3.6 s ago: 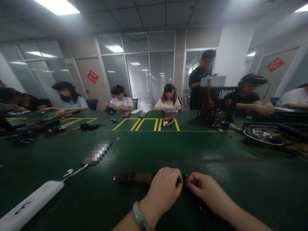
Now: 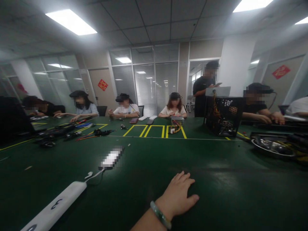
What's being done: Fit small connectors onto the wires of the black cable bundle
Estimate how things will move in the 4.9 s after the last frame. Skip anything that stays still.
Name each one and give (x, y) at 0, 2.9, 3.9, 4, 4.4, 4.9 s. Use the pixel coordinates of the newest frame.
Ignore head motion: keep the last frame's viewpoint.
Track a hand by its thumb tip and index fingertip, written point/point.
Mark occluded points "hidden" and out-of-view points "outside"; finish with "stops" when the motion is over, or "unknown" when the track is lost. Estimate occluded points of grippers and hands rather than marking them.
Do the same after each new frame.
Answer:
left hand: (201, 199)/(197, 180) (192, 208)/(189, 186) (194, 193)/(189, 185) (194, 192)/(191, 186) (195, 192)/(194, 187) (197, 192)/(194, 191)

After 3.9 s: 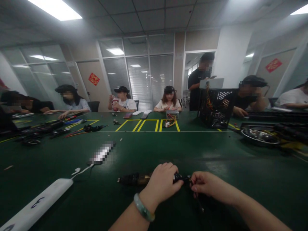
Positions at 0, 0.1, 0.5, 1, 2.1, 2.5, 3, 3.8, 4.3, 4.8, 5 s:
black cylindrical tool with cable bundle: (153, 179) (153, 179) (153, 180) (153, 179) (153, 178) (159, 170) (157, 175) stops
left hand: (183, 183)/(178, 176) (182, 182)/(179, 177) (183, 182)/(183, 177) (185, 182)/(182, 181) (175, 186)/(174, 172) (177, 179)/(175, 167) (183, 181)/(184, 178) stops
right hand: (192, 189)/(192, 187) (192, 189)/(192, 187) (188, 176)/(189, 181) (193, 186)/(193, 189) (192, 181)/(193, 185) (192, 180)/(193, 183) (194, 182)/(194, 185) (190, 181)/(189, 184) stops

